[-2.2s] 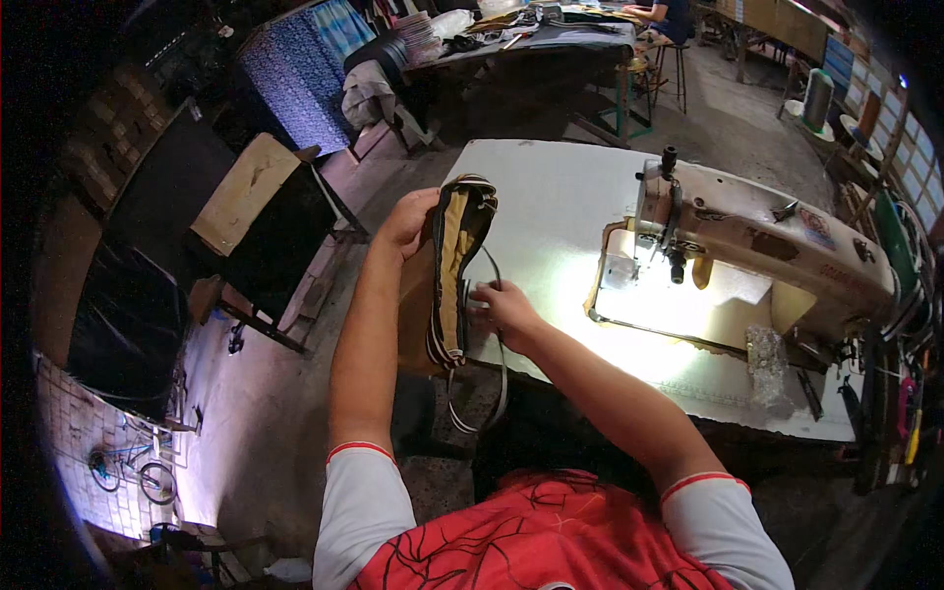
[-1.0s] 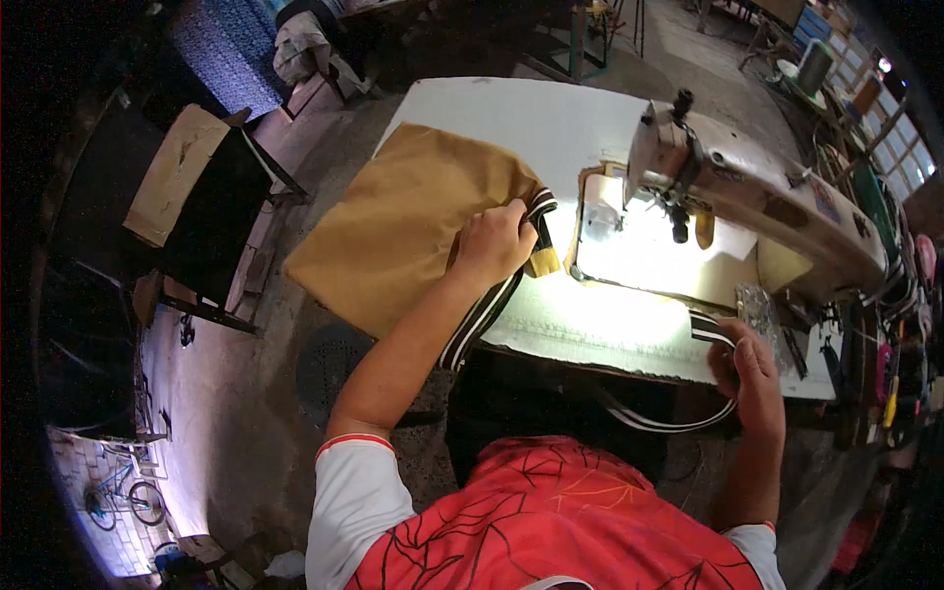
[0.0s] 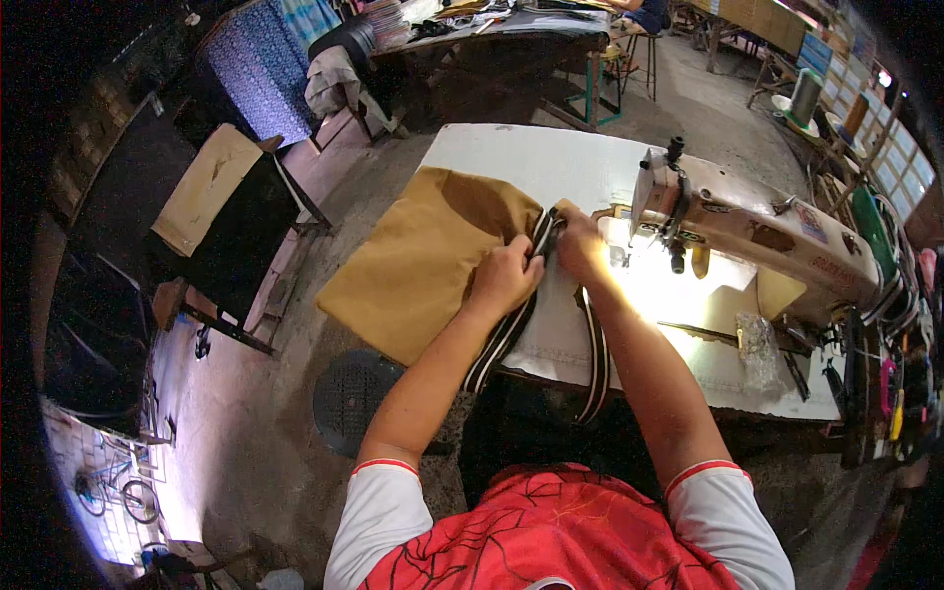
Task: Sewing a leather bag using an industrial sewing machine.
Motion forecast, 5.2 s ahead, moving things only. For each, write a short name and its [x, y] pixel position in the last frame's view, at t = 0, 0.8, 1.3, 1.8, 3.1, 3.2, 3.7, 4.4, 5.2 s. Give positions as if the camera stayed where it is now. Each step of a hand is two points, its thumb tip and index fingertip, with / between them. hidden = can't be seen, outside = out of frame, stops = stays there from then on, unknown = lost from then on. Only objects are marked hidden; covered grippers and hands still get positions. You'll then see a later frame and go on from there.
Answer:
tan bag with striped trim: [428, 263] [480, 287] [489, 289] [493, 286] [490, 285] [491, 286] [492, 285] [495, 285] [501, 286]
black and white striped strap: [597, 342] [642, 386] [642, 382] [639, 385] stops
left hand: [538, 261]/[526, 249] [595, 293]/[582, 293] [593, 288]/[584, 295] [589, 311]/[588, 308] [587, 286]/[579, 294] [589, 285]/[582, 296] [596, 290]/[583, 293] [596, 291]/[585, 294] [585, 318]/[598, 300]
right hand: [563, 225]/[560, 218] [644, 322]/[638, 300] [627, 313]/[621, 296] [617, 316]/[614, 298] [612, 314]/[611, 295] [613, 312]/[614, 293] [609, 312]/[617, 297] [606, 313]/[607, 296] [617, 318]/[616, 301]

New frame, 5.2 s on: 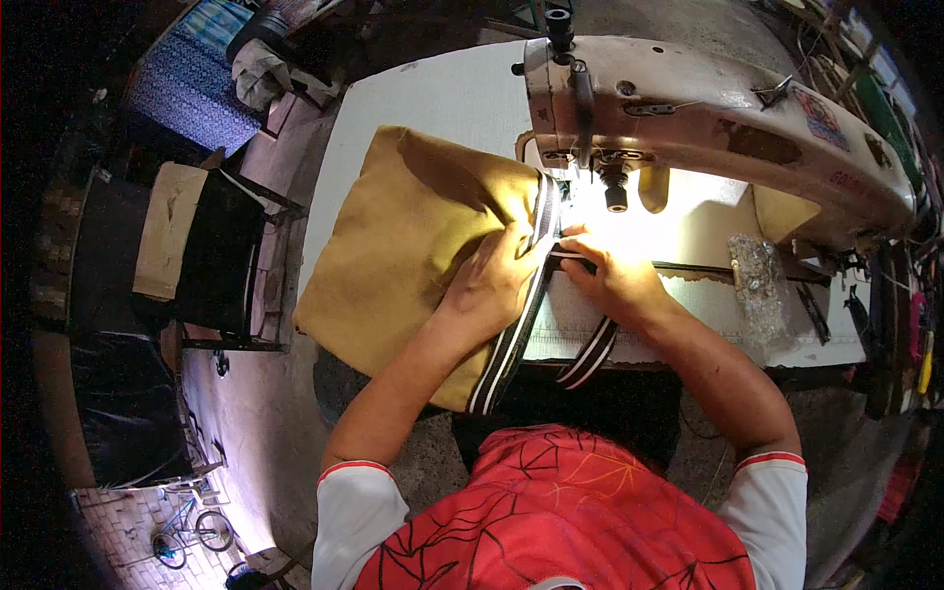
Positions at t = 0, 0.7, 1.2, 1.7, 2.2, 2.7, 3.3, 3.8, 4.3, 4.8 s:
black and white striped strap: [603, 336] [603, 345] [605, 340] [606, 337] [608, 337] [617, 346] [621, 346] [601, 315] stops
left hand: [530, 270]/[542, 245] [534, 267]/[547, 235] [532, 270]/[543, 238] [531, 267]/[545, 236] [535, 266]/[547, 236] [539, 269]/[549, 228] [543, 268]/[553, 226] [542, 259]/[548, 218] [559, 255]/[568, 214] [544, 254]/[553, 216]
right hand: [569, 263]/[565, 243] [571, 260]/[563, 245] [571, 260]/[567, 242] [571, 257]/[569, 240] [574, 257]/[570, 239] [585, 249]/[573, 232] [585, 255]/[570, 238] [582, 199]/[589, 171] [627, 165]/[631, 146] [625, 150]/[627, 128]

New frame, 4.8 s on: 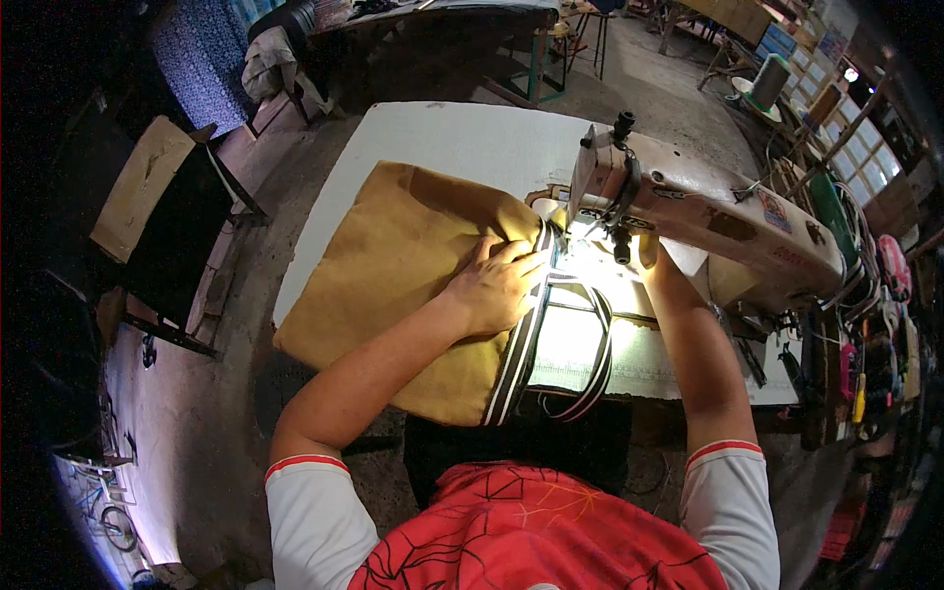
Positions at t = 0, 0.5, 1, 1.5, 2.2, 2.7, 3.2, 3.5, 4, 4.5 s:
tan bag with striped trim: [417, 283] [420, 284] [418, 284] [422, 275] [425, 275] [432, 281] [440, 279] stops
black and white striped strap: [606, 342] [606, 342] [606, 342] [606, 342] [606, 342] [619, 344] [625, 347] [623, 345] [626, 344] [629, 340]
left hand: [535, 298]/[547, 267] [539, 298]/[548, 264] [540, 289]/[551, 255] [545, 278]/[554, 249] [546, 279]/[555, 248] [552, 286]/[563, 257] [557, 290]/[563, 276] [560, 285]/[567, 270] stops
right hand: [603, 224]/[608, 206] [604, 225]/[609, 205] [587, 221]/[590, 197] [582, 215]/[582, 189] [625, 249]/[624, 219] [594, 278]/[587, 254] [591, 285]/[582, 273] [592, 277]/[585, 266] [596, 285]/[586, 270] [595, 303]/[588, 269]

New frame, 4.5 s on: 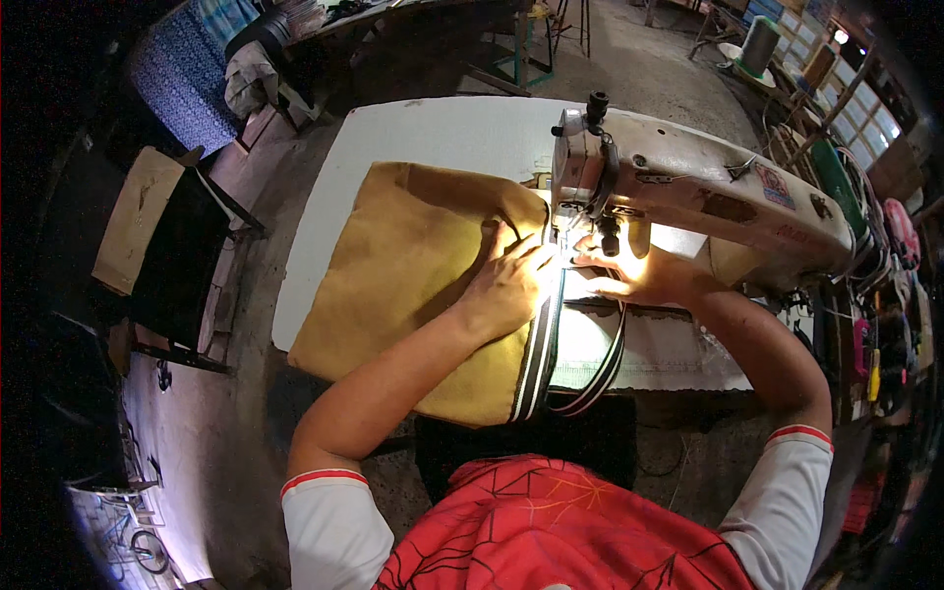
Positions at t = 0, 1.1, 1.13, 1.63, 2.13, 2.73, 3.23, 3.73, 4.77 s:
left hand: [550, 283]/[558, 261] [546, 293]/[553, 270] [545, 294]/[553, 270] [543, 296]/[556, 264] stops
right hand: [588, 294]/[578, 259] [580, 292]/[574, 230] [579, 291]/[574, 228] [570, 294]/[590, 241] [569, 295]/[590, 240] [576, 286]/[579, 245] [577, 289]/[572, 249] [576, 288]/[589, 246] [600, 282]/[592, 259]

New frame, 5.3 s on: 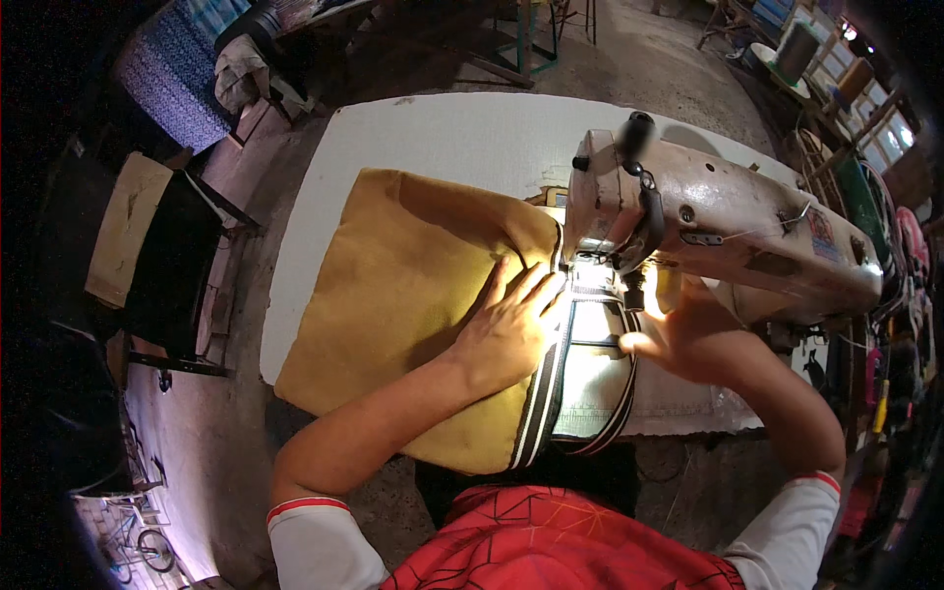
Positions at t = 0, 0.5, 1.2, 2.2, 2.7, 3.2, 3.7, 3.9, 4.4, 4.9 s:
tan bag with striped trim: [422, 313] [413, 316] [421, 317] [425, 316] [423, 314] [424, 311] [421, 309] [430, 306] [430, 304] [432, 296]
left hand: [551, 333]/[564, 292] [546, 338]/[559, 296] [550, 329]/[560, 290] [549, 340]/[559, 297] [550, 342]/[558, 296] [550, 331]/[560, 289] [541, 351]/[552, 309] [547, 350]/[559, 307] [550, 340]/[560, 296] [547, 332]/[561, 290]
right hand: [631, 347]/[629, 295] [897, 270]/[893, 238] [622, 337]/[612, 306] [601, 301]/[594, 283] [596, 297]/[583, 280] [600, 291]/[593, 274] [594, 288]/[594, 279] [599, 282]/[597, 278] [603, 284]/[605, 270] [639, 333]/[639, 301]

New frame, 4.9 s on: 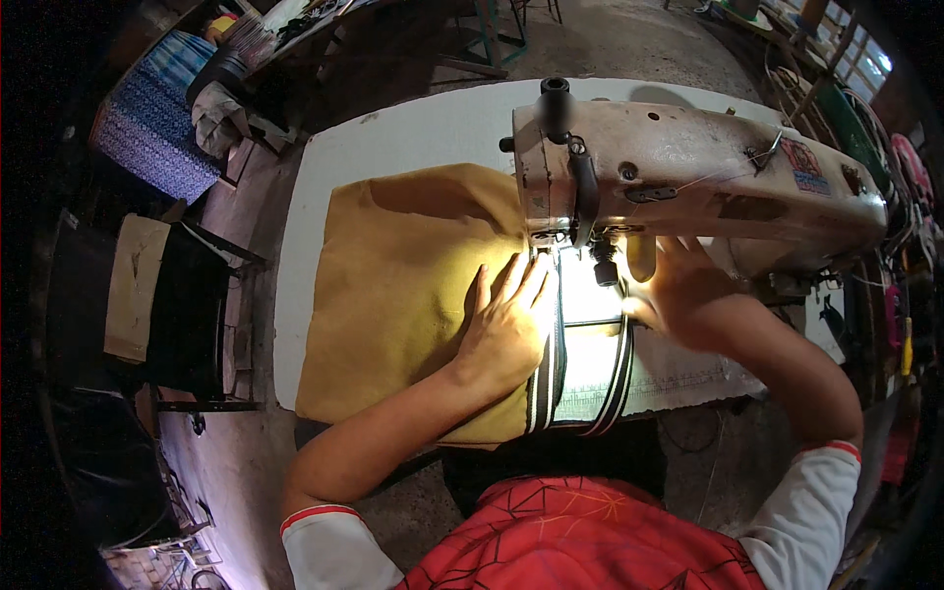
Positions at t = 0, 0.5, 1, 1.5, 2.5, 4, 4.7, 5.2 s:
right hand: [631, 306]/[627, 274] [886, 174]/[878, 165] [893, 230]/[886, 208] [886, 239]/[888, 218] [801, 321]/[807, 289] [757, 326]/[756, 298] [891, 275]/[901, 232] [875, 175]/[869, 174]

